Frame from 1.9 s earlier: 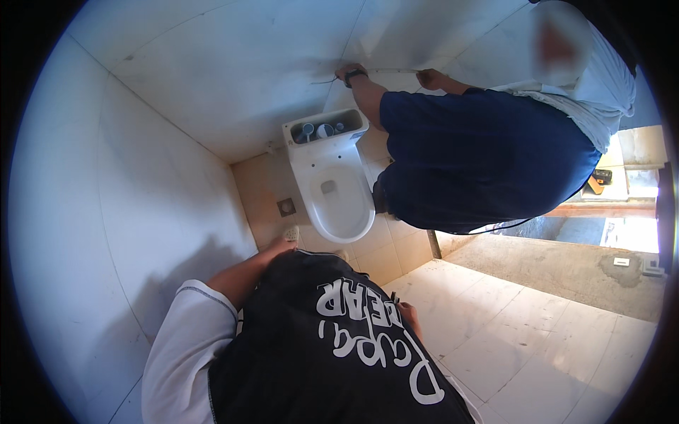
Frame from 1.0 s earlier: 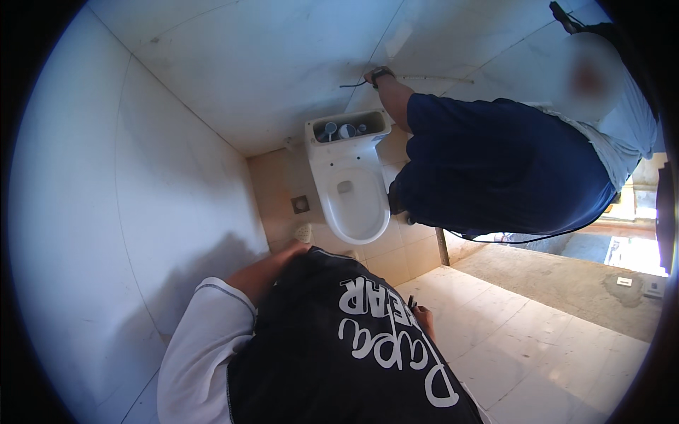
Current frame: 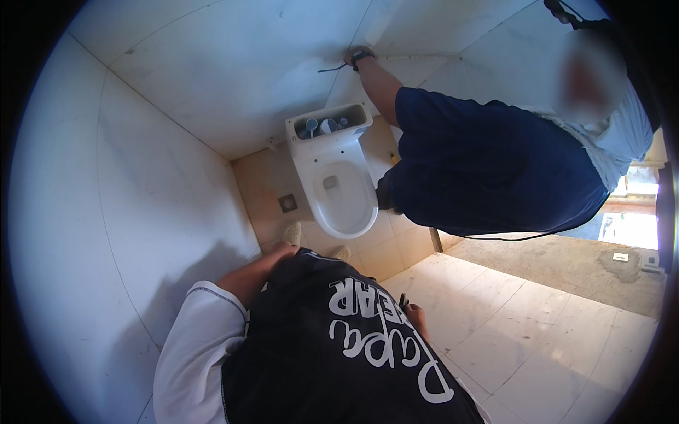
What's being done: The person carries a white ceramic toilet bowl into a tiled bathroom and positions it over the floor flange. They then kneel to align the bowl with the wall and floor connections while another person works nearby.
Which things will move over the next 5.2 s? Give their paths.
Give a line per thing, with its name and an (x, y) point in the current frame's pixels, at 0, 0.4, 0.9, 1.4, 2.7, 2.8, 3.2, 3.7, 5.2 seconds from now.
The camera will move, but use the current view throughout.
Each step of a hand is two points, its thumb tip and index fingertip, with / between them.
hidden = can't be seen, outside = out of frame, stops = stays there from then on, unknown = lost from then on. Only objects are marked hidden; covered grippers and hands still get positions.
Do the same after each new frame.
black toilet seal ring: (404, 303) (405, 301) (405, 303) (393, 293) (397, 193) (396, 192) (385, 191) (375, 209) (376, 215)
left hand: (300, 247)/(291, 249) (301, 250)/(291, 251) (302, 251)/(293, 253) (311, 257)/(297, 259) (306, 101)/(290, 93) (309, 104)/(296, 94) (312, 107)/(297, 98) (309, 104)/(297, 93) (306, 101)/(293, 88)
right hand: (407, 305)/(405, 306) (408, 303)/(406, 304) (408, 303)/(405, 305) (400, 287)/(398, 291) (387, 193)/(397, 197) (387, 194)/(396, 197) (386, 195)/(391, 196) (376, 209)/(374, 212) (377, 209)/(380, 213)

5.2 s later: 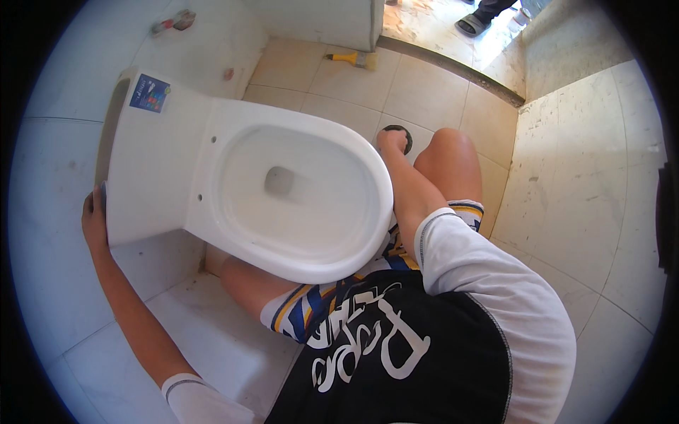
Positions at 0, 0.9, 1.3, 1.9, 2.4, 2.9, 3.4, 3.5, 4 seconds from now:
white ceramic toilet: (244, 178) (233, 183) (231, 188) (218, 209) (217, 213) (224, 218) (238, 229) (240, 229) (232, 229)
left hand: (95, 186)/(94, 190) (104, 183)/(97, 189) (98, 181)/(98, 182) (99, 232)/(98, 230) (106, 265)/(108, 263) (112, 275)/(110, 272) (125, 287)/(121, 280) (124, 288)/(123, 281) (126, 293)/(129, 285)
right hand: (384, 132)/(394, 132) (343, 145)/(340, 121) (362, 135)/(348, 109) (354, 160)/(339, 126) (321, 198)/(308, 157) (300, 223)/(300, 175) (298, 142)/(317, 159) (309, 136)/(330, 148) (324, 146)/(343, 158)

